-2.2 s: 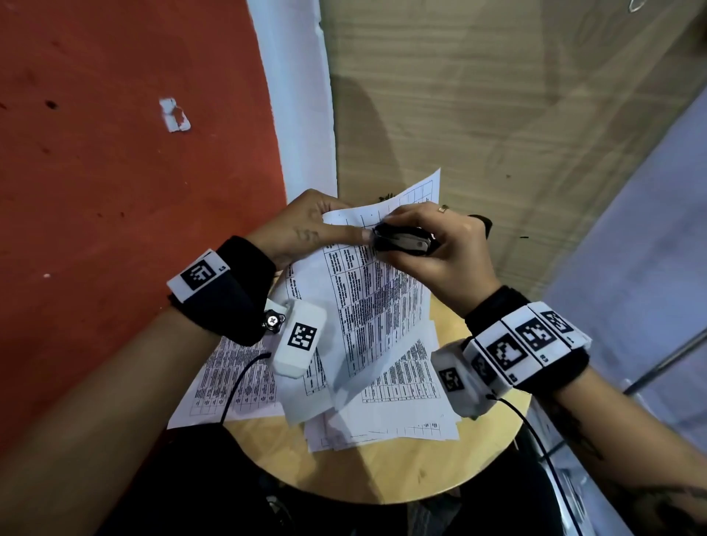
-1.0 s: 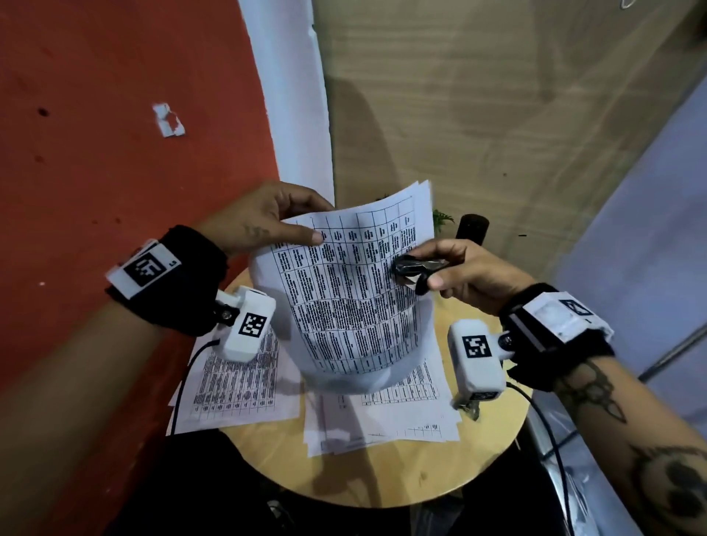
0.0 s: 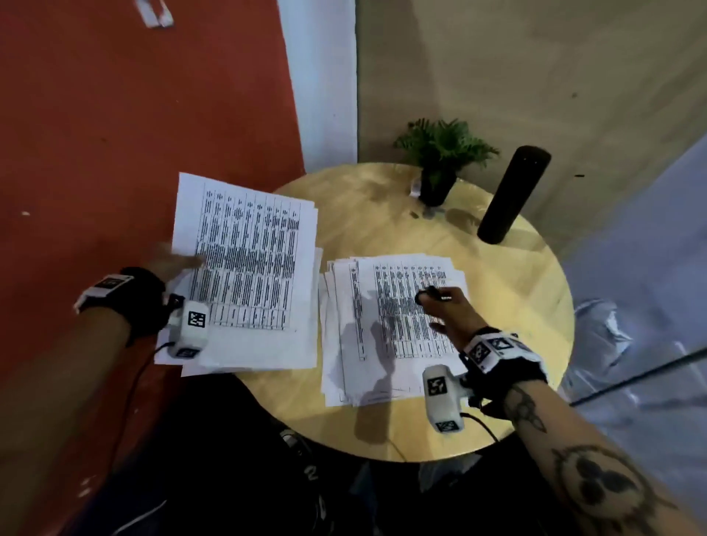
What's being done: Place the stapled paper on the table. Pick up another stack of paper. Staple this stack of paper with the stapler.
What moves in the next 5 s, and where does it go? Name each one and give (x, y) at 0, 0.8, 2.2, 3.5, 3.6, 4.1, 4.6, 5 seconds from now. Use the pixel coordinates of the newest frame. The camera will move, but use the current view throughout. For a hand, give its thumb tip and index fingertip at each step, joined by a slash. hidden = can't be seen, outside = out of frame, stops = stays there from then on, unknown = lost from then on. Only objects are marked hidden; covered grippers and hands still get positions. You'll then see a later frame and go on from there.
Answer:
small black stapler: (432, 295) (418, 340) (419, 342) (588, 206) (597, 204) (583, 153) (451, 175) (456, 180)
stack of printed sheets: (245, 265) (254, 324) stops
stack of printed sheets: (398, 320) (398, 320) (405, 321) (463, 242) (468, 243) (423, 237) (411, 273) (411, 275)
left hand: (217, 253)/(202, 256) (356, 278)/(346, 268) (377, 305)/(367, 305) (419, 174)/(403, 137) (426, 171)/(410, 159) (431, 164)/(413, 147) (423, 172)/(434, 99) (430, 169)/(443, 115)
right hand: (419, 297)/(430, 291) (410, 337)/(416, 340) (411, 338)/(418, 339) (646, 241)/(590, 185) (657, 246)/(602, 185) (525, 167)/(581, 101) (426, 198)/(428, 123) (439, 195)/(427, 135)

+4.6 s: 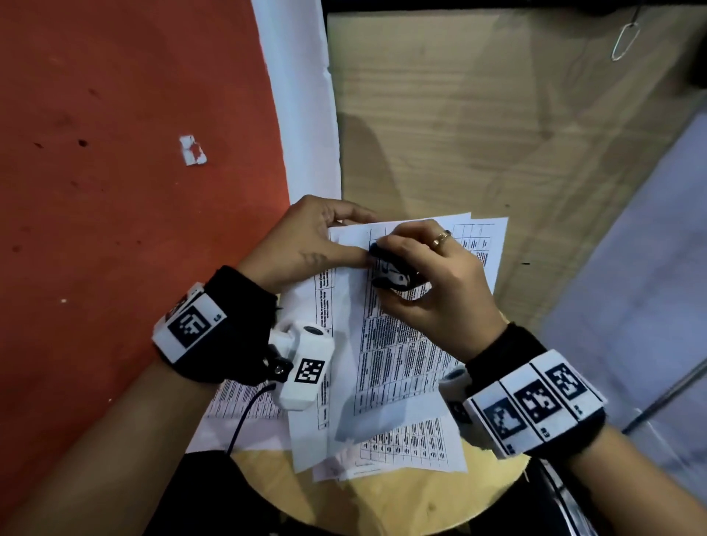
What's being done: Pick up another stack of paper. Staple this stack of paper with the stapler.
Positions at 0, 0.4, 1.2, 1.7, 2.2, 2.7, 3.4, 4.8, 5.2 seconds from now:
small black stapler: (394, 269) (397, 271) (395, 274) (394, 274) (400, 268) (413, 259) (425, 261) (396, 258) (389, 264)
stack of printed sheets: (381, 337) (381, 339) (374, 342) (366, 345) (376, 339) (395, 316) (370, 319) (386, 337) (380, 347)
left hand: (379, 267)/(383, 226) (382, 265)/(388, 235) (378, 269)/(389, 244) (380, 271)/(377, 253) (374, 266)/(381, 248) (385, 256)/(381, 235) (374, 265)/(364, 244) (389, 255)/(373, 253) (380, 256)/(367, 257)
right hand: (381, 282)/(379, 241) (388, 280)/(378, 247) (387, 276)/(381, 252) (378, 273)/(381, 259) (382, 273)/(381, 247) (389, 267)/(394, 243) (406, 285)/(406, 248) (390, 275)/(380, 232) (384, 273)/(373, 243)

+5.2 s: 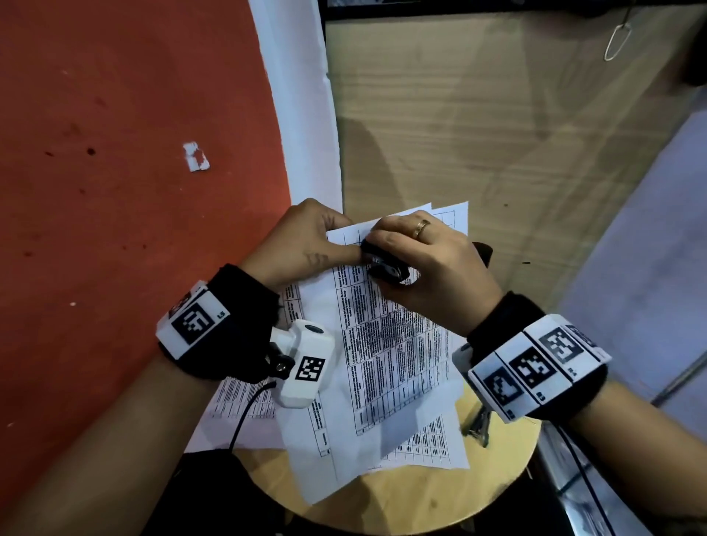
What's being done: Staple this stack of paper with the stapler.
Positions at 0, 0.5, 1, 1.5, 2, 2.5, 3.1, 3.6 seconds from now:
small black stapler: (384, 261) (385, 263) (395, 256) (408, 245) (444, 283) (421, 294) (421, 265) (412, 392)
stack of printed sheets: (376, 340) (366, 342) (378, 328) (380, 320) (364, 303) (365, 331) (354, 289) (256, 364)
left hand: (376, 253)/(363, 256) (372, 255)/(364, 251) (372, 252)/(380, 239) (375, 246)/(384, 226) (349, 239)/(351, 234) (332, 279)/(343, 264) (301, 284)/(279, 264) (218, 349)/(208, 339)
right hand: (380, 270)/(369, 241) (376, 267)/(371, 245) (375, 262)/(376, 236) (376, 253)/(386, 224) (416, 293)/(430, 273) (425, 314)/(411, 286) (419, 268)/(425, 252) (407, 389)/(406, 396)

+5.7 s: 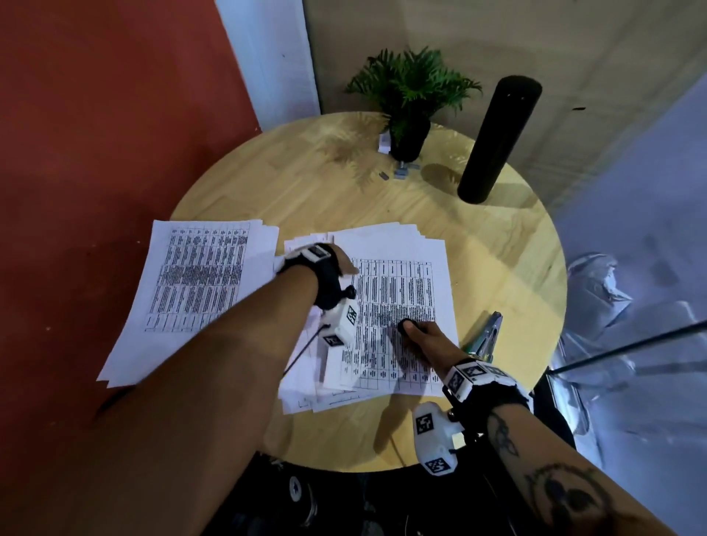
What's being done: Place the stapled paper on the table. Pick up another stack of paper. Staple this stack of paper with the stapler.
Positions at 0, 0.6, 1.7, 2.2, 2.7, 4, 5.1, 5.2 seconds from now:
small black stapler: (409, 327) (465, 246) hidden outside outside outside outside outside
stack of printed sheets: (387, 309) (387, 261) (396, 173) (360, 130) (364, 220) (316, 248) (336, 260) (335, 265)
left hand: (351, 268)/(336, 268) (348, 238)/(345, 221) outside outside unknown
right hand: (401, 322)/(397, 336) (458, 233)/(466, 237) unknown

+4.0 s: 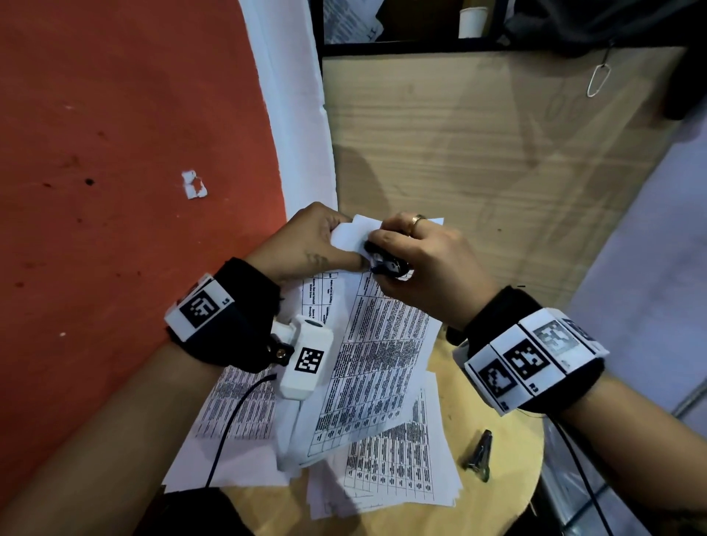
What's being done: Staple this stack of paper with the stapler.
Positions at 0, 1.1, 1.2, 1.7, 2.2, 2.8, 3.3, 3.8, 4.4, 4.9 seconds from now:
small black stapler: (387, 257) (396, 260) (398, 258) (409, 246) (423, 281) (404, 253) (407, 256) (399, 248) (385, 252) (383, 256)
stack of printed sheets: (368, 348) (376, 357) (376, 359) (375, 323) (371, 319) (364, 315) (364, 327) (377, 339) (354, 353) (352, 357)
left hand: (375, 268)/(372, 259) (373, 266)/(380, 254) (374, 261)/(382, 252) (363, 246)/(372, 236) (366, 259)/(357, 246) (359, 258)/(343, 250) (376, 250)/(354, 257) (378, 251)/(356, 255) (376, 253)/(365, 256) (371, 268)/(368, 253)
right hand: (381, 270)/(371, 244) (380, 271)/(377, 251) (379, 266)/(376, 246) (384, 258)/(387, 230) (403, 296)/(410, 269) (384, 281)/(379, 244) (392, 287)/(384, 238) (387, 267)/(376, 231) (381, 265)/(363, 242) (381, 270)/(371, 250)

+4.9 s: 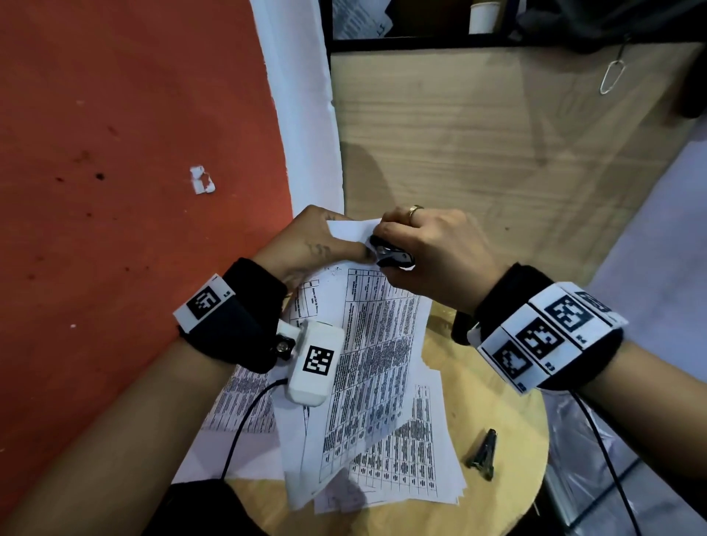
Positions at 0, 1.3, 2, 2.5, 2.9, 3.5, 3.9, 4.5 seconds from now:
small black stapler: (391, 253) (409, 249) (411, 246) (436, 241) (414, 243) (401, 244) (412, 243) (438, 258)
stack of printed sheets: (359, 354) (394, 345) (400, 301) (400, 362) (376, 339) (385, 379) (393, 379) (363, 334)
left hand: (379, 265)/(376, 250) (380, 252)/(389, 241) (385, 246)/(396, 242) (378, 251)/(380, 248) (381, 248)/(379, 247) (382, 244)/(379, 265) (383, 260)/(386, 262) (369, 256)/(349, 261)
right hand: (390, 267)/(380, 247) (391, 259)/(388, 235) (390, 260)/(389, 227) (424, 227)/(417, 210) (383, 255)/(413, 224) (382, 260)/(392, 220) (394, 259)/(401, 221) (417, 276)/(426, 244)

